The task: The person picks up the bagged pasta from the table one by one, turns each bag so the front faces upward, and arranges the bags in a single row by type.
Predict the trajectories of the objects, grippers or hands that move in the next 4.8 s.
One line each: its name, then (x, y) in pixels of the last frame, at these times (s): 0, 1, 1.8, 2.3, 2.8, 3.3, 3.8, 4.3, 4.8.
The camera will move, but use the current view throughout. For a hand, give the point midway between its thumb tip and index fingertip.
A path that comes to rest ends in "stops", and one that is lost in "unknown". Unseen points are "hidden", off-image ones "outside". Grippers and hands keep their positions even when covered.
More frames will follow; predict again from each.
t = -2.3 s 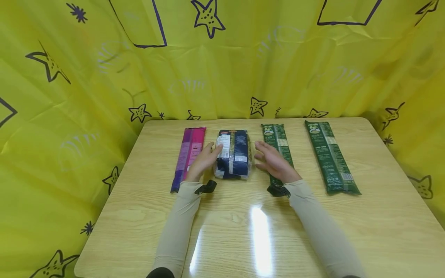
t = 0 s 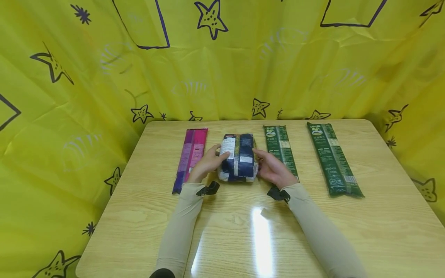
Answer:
clear and navy Agnesi pasta bag: (238, 158) (240, 157) (246, 154) (250, 152) (254, 150) (252, 150) (247, 149) (242, 149) (240, 148)
left hand: (228, 148) (230, 146) (238, 149) (243, 149) (247, 149) (245, 146) (242, 146) (236, 146) (234, 143)
right hand: (255, 150) (260, 151) (265, 147) (267, 144) (270, 140) (265, 140) (258, 141) (253, 143) (251, 145)

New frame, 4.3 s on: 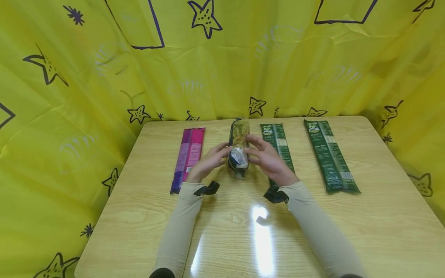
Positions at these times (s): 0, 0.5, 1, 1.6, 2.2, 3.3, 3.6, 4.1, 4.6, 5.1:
clear and navy Agnesi pasta bag: (239, 148) (236, 147) (235, 147) (232, 147) (230, 148) (225, 149) (223, 150) (224, 151) (226, 151) (231, 152)
left hand: (233, 145) (230, 142) (231, 140) (228, 141) (226, 142) (220, 145) (218, 145) (219, 147) (220, 149) (226, 150)
right hand: (250, 142) (247, 144) (245, 145) (244, 146) (248, 144) (247, 150) (244, 153) (243, 153) (247, 151) (250, 150)

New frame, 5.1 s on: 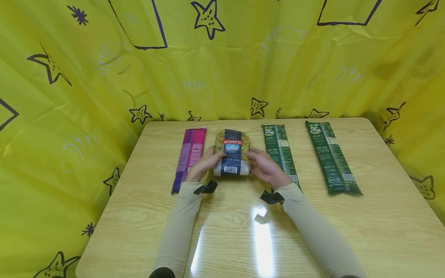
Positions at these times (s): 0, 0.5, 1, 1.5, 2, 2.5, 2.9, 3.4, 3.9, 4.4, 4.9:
left hand: (227, 150) (225, 147) (223, 145) (223, 146) (220, 140) (244, 133) (264, 141) (273, 152) (275, 156) (277, 158) (278, 158)
right hand: (252, 150) (252, 148) (253, 147) (253, 147) (267, 136) (285, 125) (296, 127) (296, 135) (292, 140) stops

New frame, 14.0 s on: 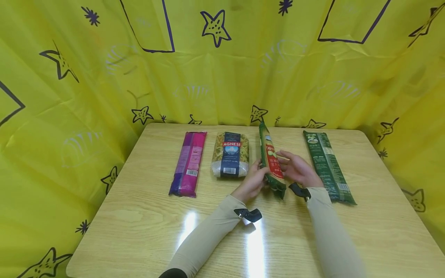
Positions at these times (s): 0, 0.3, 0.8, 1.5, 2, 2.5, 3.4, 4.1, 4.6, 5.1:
left hand: (272, 164) (273, 163) (275, 165) (277, 167) (278, 167) (278, 165) (279, 165) (276, 164) (277, 162) (283, 162)
right hand: (281, 151) (278, 155) (281, 153) (281, 149) (283, 147) (283, 148) (282, 148) (286, 148) (293, 141) (308, 136)

